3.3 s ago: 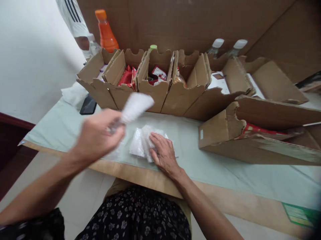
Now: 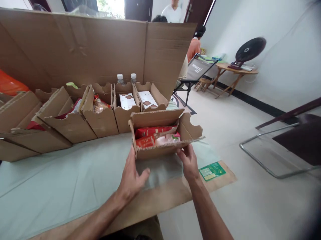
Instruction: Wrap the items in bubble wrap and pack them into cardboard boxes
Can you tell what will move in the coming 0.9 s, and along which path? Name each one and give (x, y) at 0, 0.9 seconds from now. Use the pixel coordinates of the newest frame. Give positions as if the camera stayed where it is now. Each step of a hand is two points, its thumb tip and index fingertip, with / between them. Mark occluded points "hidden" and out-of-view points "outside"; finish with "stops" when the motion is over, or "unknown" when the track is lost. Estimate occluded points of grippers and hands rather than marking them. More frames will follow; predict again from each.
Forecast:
open cardboard box with red snack packets: (161, 137) (155, 151)
left hand: (148, 168)/(139, 145) (136, 195)/(131, 173)
right hand: (177, 147)/(178, 142) (172, 161)/(176, 151)

